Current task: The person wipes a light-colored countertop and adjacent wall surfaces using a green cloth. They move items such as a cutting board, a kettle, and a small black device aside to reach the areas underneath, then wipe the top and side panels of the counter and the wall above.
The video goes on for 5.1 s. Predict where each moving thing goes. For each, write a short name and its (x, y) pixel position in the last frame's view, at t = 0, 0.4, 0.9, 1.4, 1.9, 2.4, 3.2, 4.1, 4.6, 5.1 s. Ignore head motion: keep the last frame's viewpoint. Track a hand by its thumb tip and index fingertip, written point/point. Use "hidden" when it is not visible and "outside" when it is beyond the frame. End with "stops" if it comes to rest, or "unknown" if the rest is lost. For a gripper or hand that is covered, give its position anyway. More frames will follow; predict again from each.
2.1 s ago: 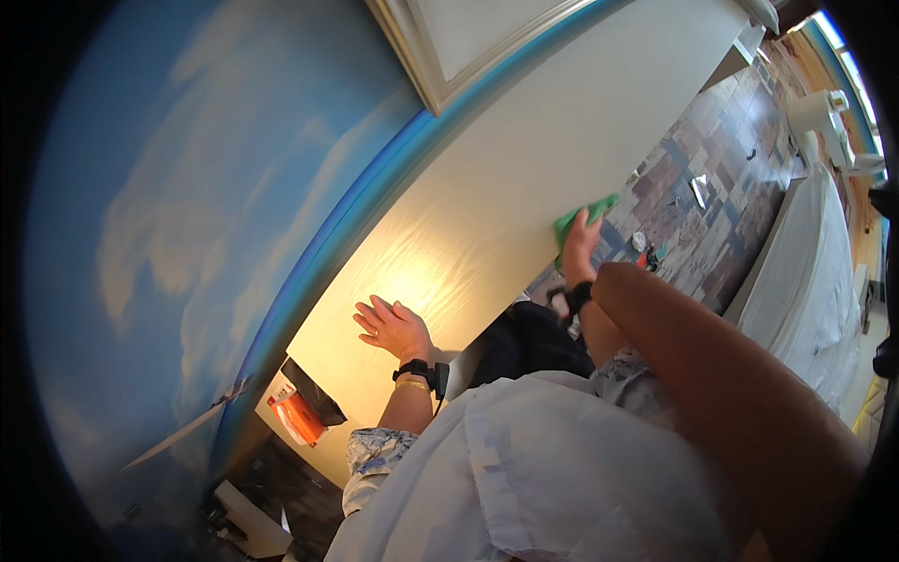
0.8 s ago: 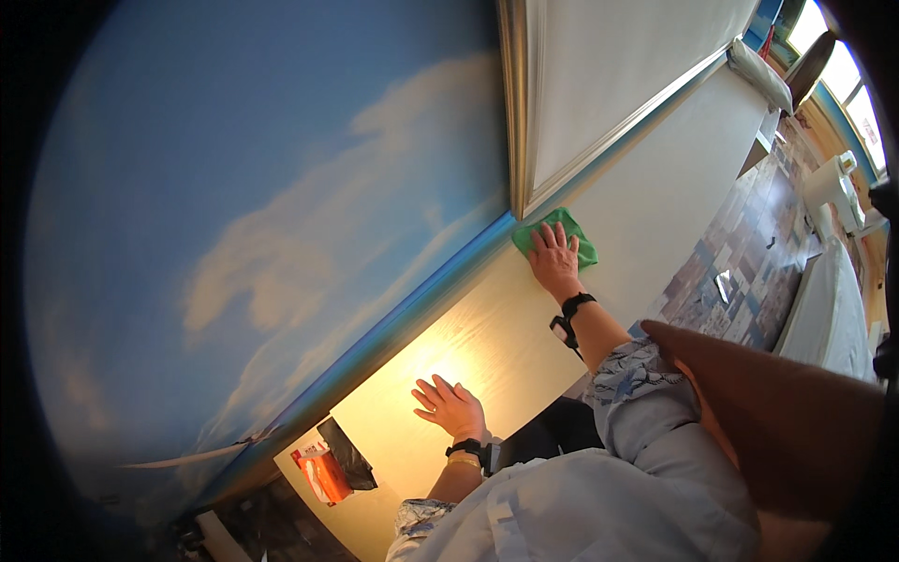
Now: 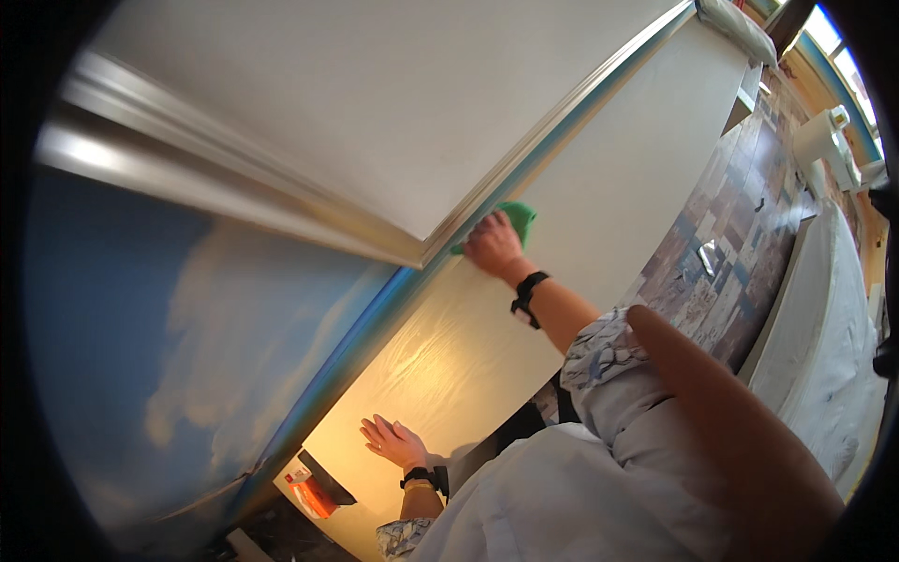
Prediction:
green cleaning cloth: (503, 229) (545, 203) (615, 197) (559, 297) (608, 225) (610, 258) (556, 331) (586, 283) (600, 207) (575, 175)
left hand: (395, 423)/(375, 416) (433, 365)/(416, 350) (499, 279)/(484, 258) (499, 278)/(484, 258) (496, 273)/(482, 254) (503, 280)/(490, 257) (509, 279)/(495, 257) (503, 285)/(491, 262) (514, 288)/(499, 267) (527, 288)/(511, 265)
right hand: (466, 243)/(477, 241) (530, 225)/(526, 205) (596, 213)/(600, 189) (552, 326)/(543, 301) (585, 242)/(591, 216) (589, 275)/(603, 249) (558, 319)/(568, 316) (565, 305)/(578, 275) (573, 221)/(587, 196) (559, 194)/(559, 171)

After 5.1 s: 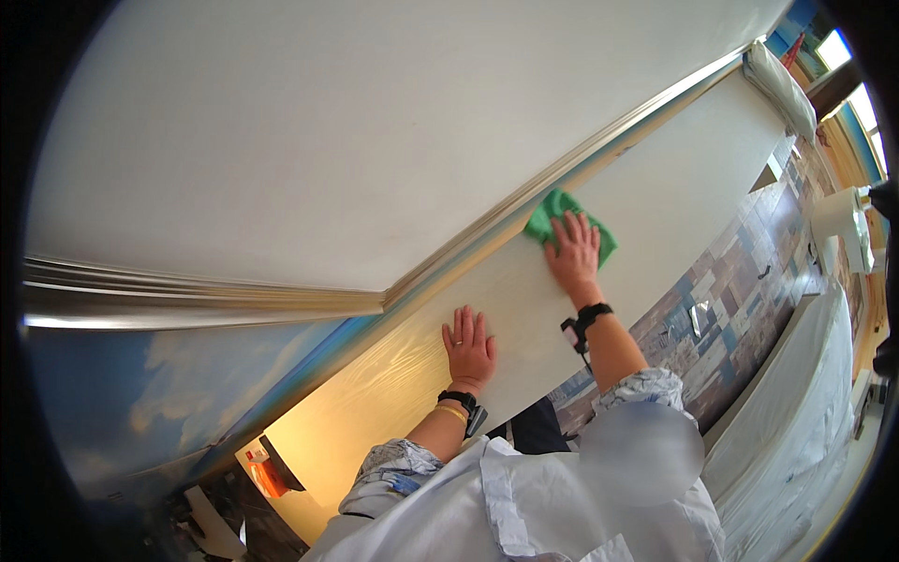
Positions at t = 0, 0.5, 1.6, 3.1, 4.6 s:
green cleaning cloth: (569, 229) (480, 273) (635, 232) (610, 294) (657, 279)
right hand: (548, 247)/(553, 221) (454, 279)/(464, 277) (618, 238)/(623, 217) (597, 308)/(599, 282) (661, 274)/(665, 276)

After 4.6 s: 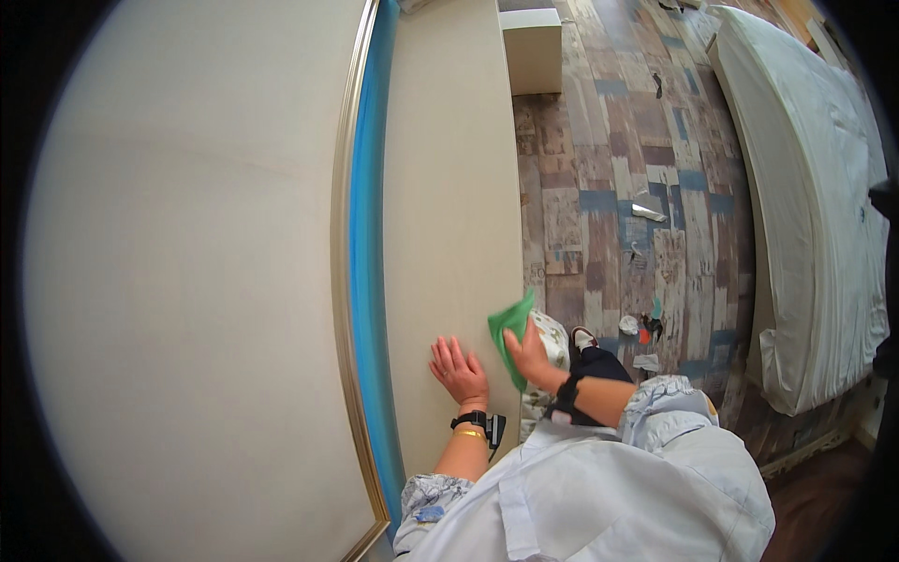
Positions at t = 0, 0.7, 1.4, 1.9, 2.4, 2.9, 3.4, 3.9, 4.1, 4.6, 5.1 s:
green cleaning cloth: (511, 333) (500, 341) (467, 253) (413, 204) (409, 377) (403, 217) (441, 219) (477, 288) (488, 322) (449, 264) (414, 397)
right hand: (506, 331)/(521, 313) (493, 332)/(508, 311) (454, 274)/(446, 249) (403, 224)/(392, 206) (405, 400)/(406, 383) (398, 234)/(386, 221) (444, 231)/(429, 218) (476, 307)/(460, 288) (489, 339)/(469, 322) (442, 284)/(433, 261) (452, 304)/(436, 292)

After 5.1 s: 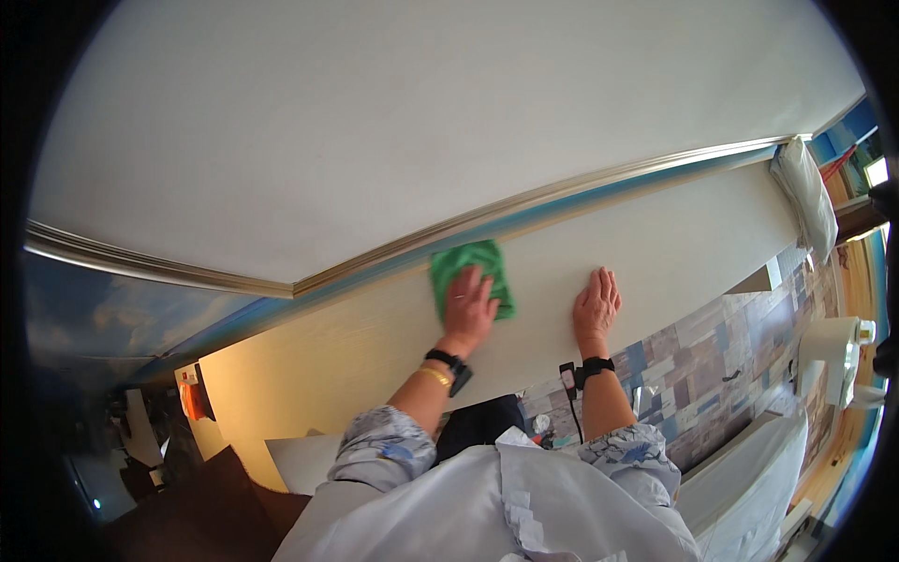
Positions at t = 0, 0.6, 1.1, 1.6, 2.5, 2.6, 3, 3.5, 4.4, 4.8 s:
green cleaning cloth: (471, 280) (518, 256) (345, 315) (458, 294) (492, 299) (471, 305) (499, 287) (649, 257) (666, 201) (603, 224)
left hand: (492, 301)/(486, 280) (538, 255)/(527, 232) (367, 303)/(350, 296) (482, 313)/(474, 285) (514, 324)/(513, 296) (493, 327)/(489, 301) (522, 291)/(507, 271) (603, 255)/(596, 235) stops
right hand: (587, 290)/(595, 271) (593, 290)/(599, 272) (594, 291)/(600, 272) (595, 292)/(601, 273) (586, 298)/(594, 276) (582, 298)/(592, 276) (599, 289)/(599, 276) (644, 266)/(643, 245) (642, 192)/(645, 196) (590, 218)/(592, 218)

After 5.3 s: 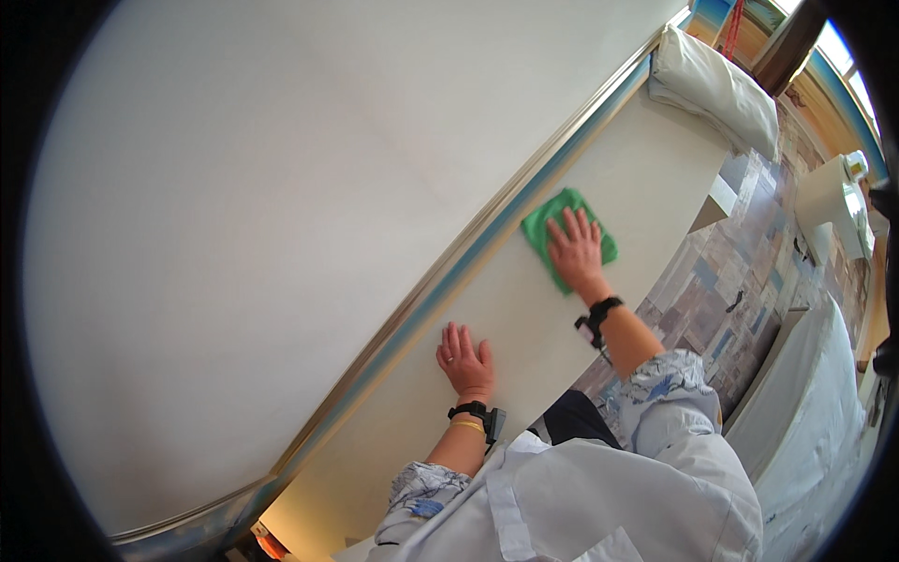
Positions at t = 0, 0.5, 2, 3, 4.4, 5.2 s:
green cleaning cloth: (567, 237) (566, 279) (559, 355) (505, 263) (570, 327) (611, 300)
right hand: (549, 247)/(549, 224) (546, 296)/(546, 268) (541, 379)/(539, 350) (472, 267)/(491, 265) (544, 357)/(551, 324) (589, 314)/(615, 294)

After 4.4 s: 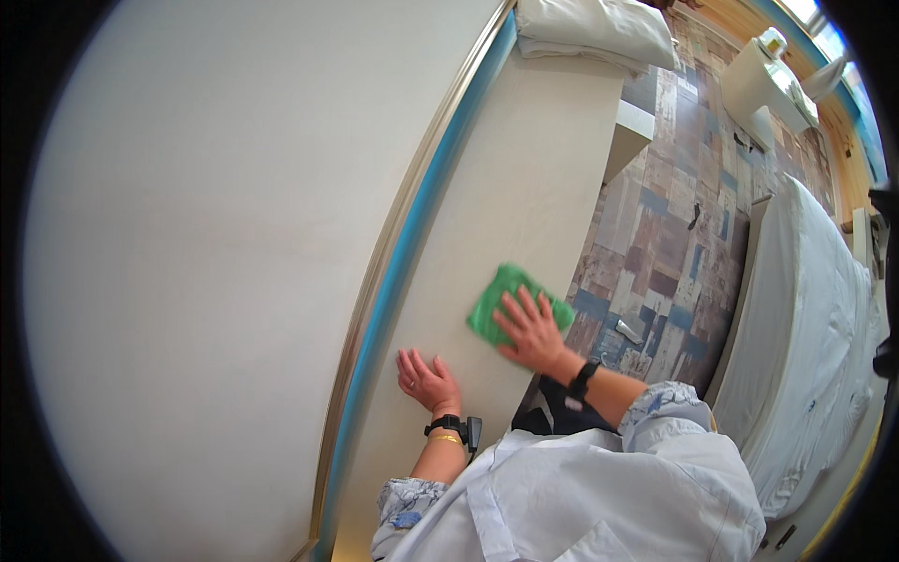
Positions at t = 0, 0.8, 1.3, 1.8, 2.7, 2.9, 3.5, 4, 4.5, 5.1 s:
green cleaning cloth: (517, 309) (549, 268) (575, 217) (526, 357) (504, 376) (503, 383) (556, 236) (509, 319) (507, 173) (438, 257)
left hand: (436, 358)/(411, 349) (430, 359)/(407, 351) (430, 359)/(407, 351) (431, 356)/(409, 347) (419, 345)/(399, 337) (418, 343)/(398, 335) (426, 350)/(404, 341) (435, 354)/(411, 344) (441, 355)/(416, 346) (441, 347)/(417, 340)
right hand: (503, 347)/(497, 313) (532, 289)/(550, 261) (561, 221)/(589, 201) (513, 361)/(542, 330) (487, 410)/(499, 379) (489, 414)/(496, 388) (528, 255)/(540, 225) (497, 350)/(484, 324) (485, 185)/(487, 160) (412, 279)/(414, 266)

